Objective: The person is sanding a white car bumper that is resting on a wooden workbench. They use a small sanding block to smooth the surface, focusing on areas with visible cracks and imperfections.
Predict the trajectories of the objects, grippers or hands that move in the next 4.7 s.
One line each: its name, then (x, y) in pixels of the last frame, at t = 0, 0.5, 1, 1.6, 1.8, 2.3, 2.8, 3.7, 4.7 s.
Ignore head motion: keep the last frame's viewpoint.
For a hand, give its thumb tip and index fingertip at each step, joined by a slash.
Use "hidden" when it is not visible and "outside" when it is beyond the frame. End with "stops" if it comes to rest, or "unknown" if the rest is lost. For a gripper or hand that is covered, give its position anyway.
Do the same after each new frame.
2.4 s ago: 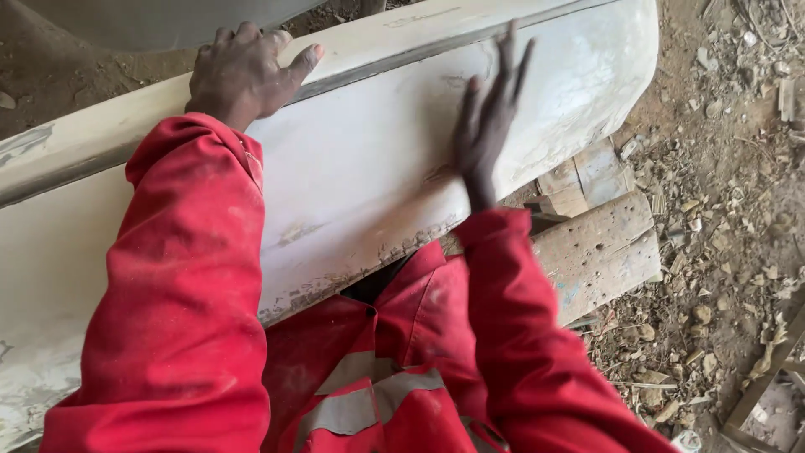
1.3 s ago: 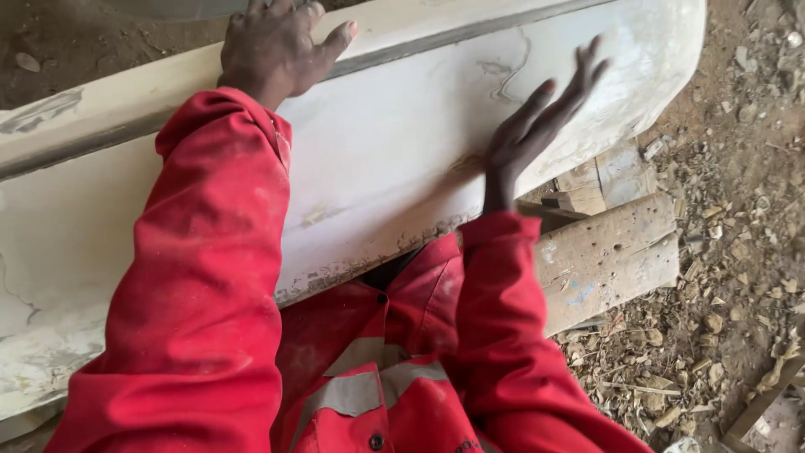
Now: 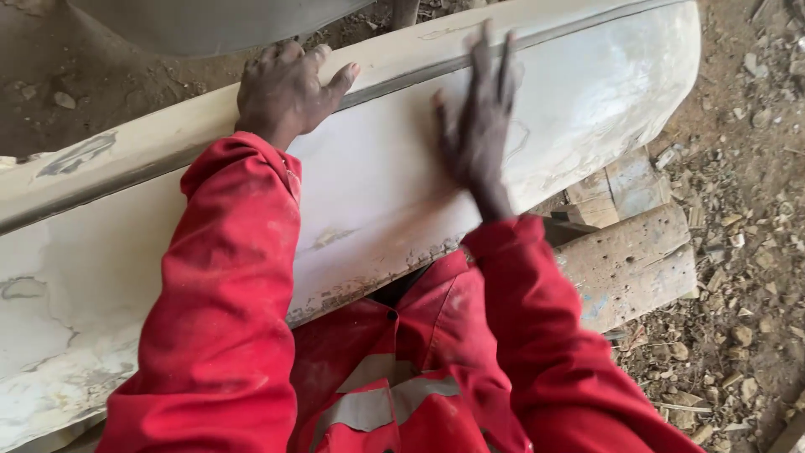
left hand: (356, 70)/(326, 54) (354, 66)/(327, 51) (355, 66)/(327, 50) (247, 78)/(230, 81) (248, 80)/(235, 84) (252, 82)/(238, 82) (255, 83)/(239, 82) (261, 96)/(242, 101) (265, 95)/(244, 94)
right hand: (446, 87)/(478, 38) (393, 124)/(418, 62) (470, 50)/(503, 15) (501, 53)/(526, 14) (340, 151)/(344, 98) (409, 55)/(427, 7) outside (430, 48)/(432, 0) outside

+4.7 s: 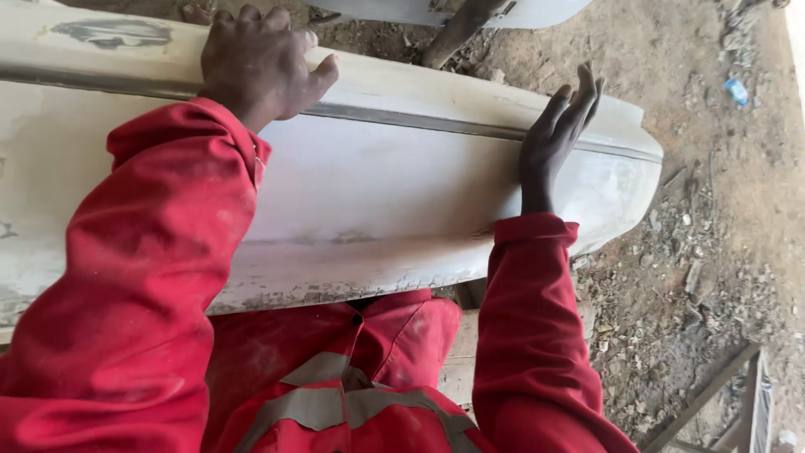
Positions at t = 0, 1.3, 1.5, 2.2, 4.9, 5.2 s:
right hand: (576, 94)/(587, 72) (596, 77)/(611, 64) (552, 98)/(572, 73) (556, 97)/(578, 81) (487, 63)/(527, 43) (334, 138)/(371, 75)

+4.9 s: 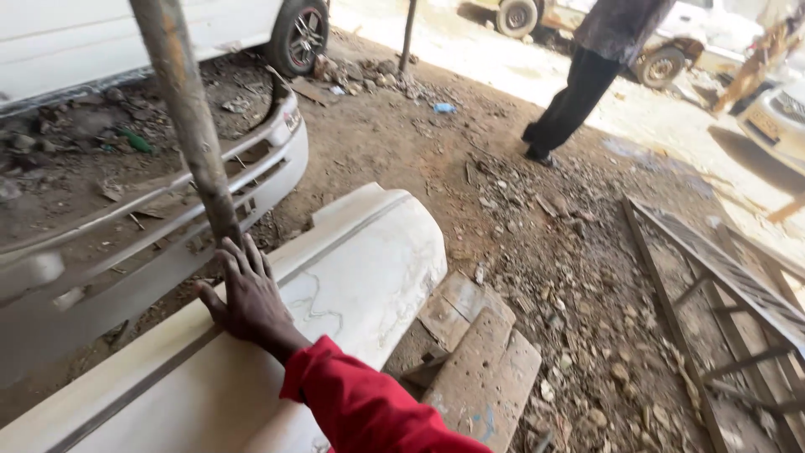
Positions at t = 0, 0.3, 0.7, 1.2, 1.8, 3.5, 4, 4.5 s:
small reddish-brown sanding block: hidden (220, 426) (201, 414) (195, 424) (152, 444) (486, 299) (443, 314) (238, 375)
right hand: (194, 288)/(215, 251) outside/(73, 400) (231, 256)/(233, 227) (264, 257)/(272, 235) (265, 257)/(269, 235) (479, 308)/(493, 310) (435, 343)/(437, 336) (290, 359)/(285, 351)

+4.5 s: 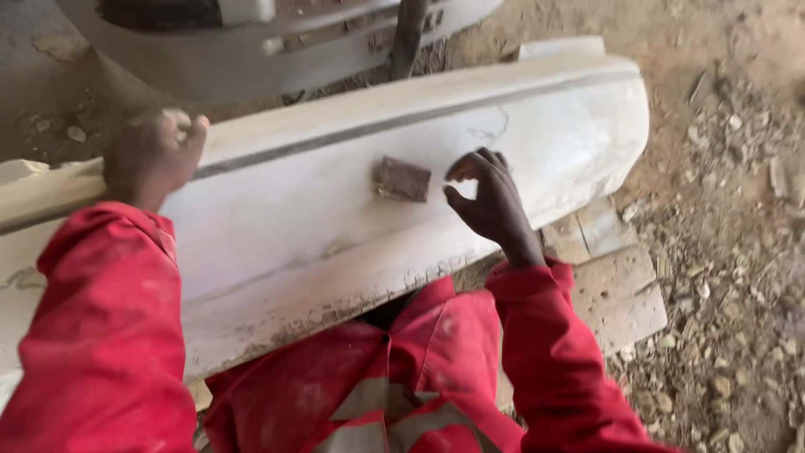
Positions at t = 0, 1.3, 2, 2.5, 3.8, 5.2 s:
small reddish-brown sanding block: (404, 179) hidden hidden hidden hidden (417, 212)
left hand: (202, 117)/(186, 123) (215, 130)/(224, 133) (222, 128)/(227, 133) (223, 124)/(227, 128) (208, 135)/(211, 134) (205, 135)/(208, 136)
right hand: (452, 189)/(452, 178) (374, 138)/(381, 102) (228, 189)/(234, 132) (427, 105)/(444, 79) (539, 155)/(547, 136) (424, 175)/(429, 138)

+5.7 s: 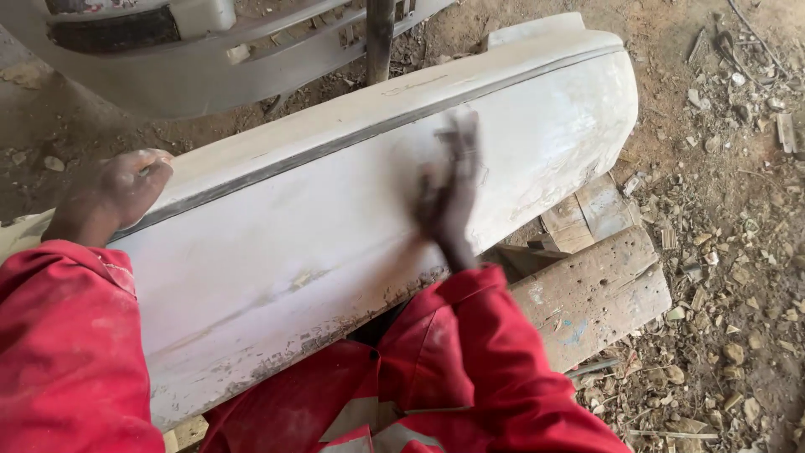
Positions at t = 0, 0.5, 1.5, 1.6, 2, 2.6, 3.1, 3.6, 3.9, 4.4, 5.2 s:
left hand: (162, 165)/(170, 163) (161, 163)/(174, 165) (163, 164)/(178, 166) (162, 164)/(176, 172) (164, 166)/(177, 174) (169, 168)/(178, 164) (173, 170)/(181, 168) (173, 171)/(180, 169) (170, 169)/(183, 172) (179, 163)/(186, 165) (181, 165)/(189, 165)
right hand: (432, 161)/(449, 126) (499, 152)/(508, 129) (393, 172)/(413, 131) (470, 132)/(493, 99) (399, 157)/(410, 110) (373, 168)/(372, 124) (483, 59)/(494, 37) (447, 86)/(456, 54) (303, 173)/(302, 123) (353, 165)/(363, 119) (264, 193)/(257, 140)

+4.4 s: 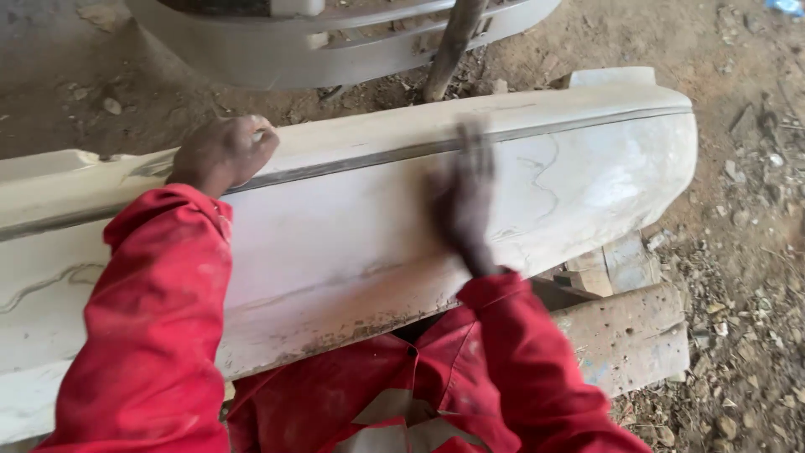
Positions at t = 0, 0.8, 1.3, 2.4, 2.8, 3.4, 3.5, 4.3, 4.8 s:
left hand: (273, 135)/(271, 137) (272, 137)/(271, 138) (276, 137)/(276, 142) (266, 139)/(265, 137) (264, 136)/(266, 143) (259, 136)/(261, 141) (261, 136)/(263, 140) (262, 137)/(262, 137) (255, 140)/(256, 137)
right hand: (431, 171)/(456, 131) (346, 180)/(359, 130) (481, 136)/(497, 111) (404, 191)/(417, 149) (424, 197)/(450, 154) (495, 196)/(507, 162) (541, 189)/(554, 159) (514, 190)/(531, 154) (587, 199)/(600, 174)

